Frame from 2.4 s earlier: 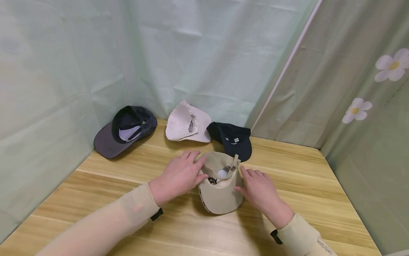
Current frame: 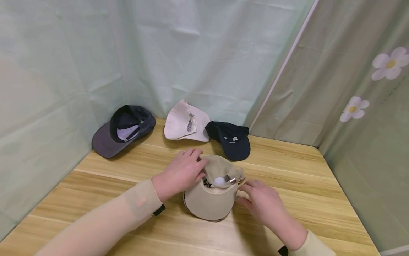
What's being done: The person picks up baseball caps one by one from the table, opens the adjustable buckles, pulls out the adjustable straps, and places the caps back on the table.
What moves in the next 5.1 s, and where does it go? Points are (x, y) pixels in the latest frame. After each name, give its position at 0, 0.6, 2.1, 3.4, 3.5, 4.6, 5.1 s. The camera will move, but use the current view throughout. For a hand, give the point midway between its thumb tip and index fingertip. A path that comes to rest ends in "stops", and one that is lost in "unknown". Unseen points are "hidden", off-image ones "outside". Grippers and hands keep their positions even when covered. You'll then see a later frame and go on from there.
left hand: (199, 169) (208, 176) (212, 186) (214, 165) (213, 163) (219, 162) (222, 164)
right hand: (232, 196) (240, 181) (237, 185) (234, 178) (233, 178) (231, 169) (231, 170)

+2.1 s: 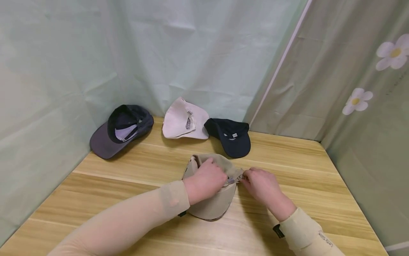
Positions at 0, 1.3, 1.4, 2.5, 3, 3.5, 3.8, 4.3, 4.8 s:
left hand: (212, 184) (213, 163) (212, 162) (218, 160) (221, 162) (222, 159) (220, 162) (219, 167) (218, 168)
right hand: (237, 183) (234, 176) (233, 176) (231, 167) (231, 167) (225, 164) stops

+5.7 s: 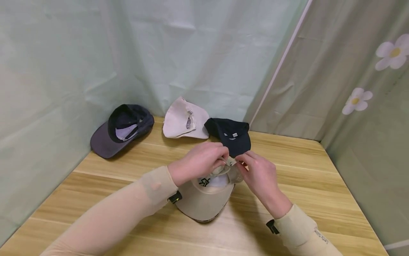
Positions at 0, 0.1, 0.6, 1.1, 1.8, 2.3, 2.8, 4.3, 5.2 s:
left hand: (218, 163) (218, 163) (218, 161) (219, 153) (215, 148) (215, 156) (216, 163) (201, 160) (197, 152)

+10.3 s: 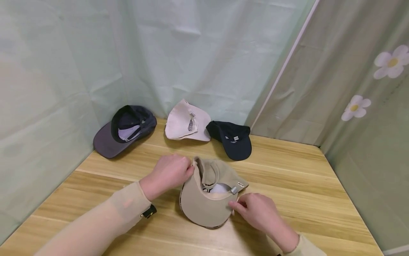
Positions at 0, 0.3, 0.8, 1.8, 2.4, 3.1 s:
beige baseball cap: (210, 192) (211, 192) (215, 191) (232, 186) (249, 189) (272, 189)
left hand: (180, 170) (181, 170) (182, 172) (192, 179) (192, 172) (200, 162)
right hand: (228, 210) (227, 211) (229, 208) (249, 195) (268, 198) (291, 197)

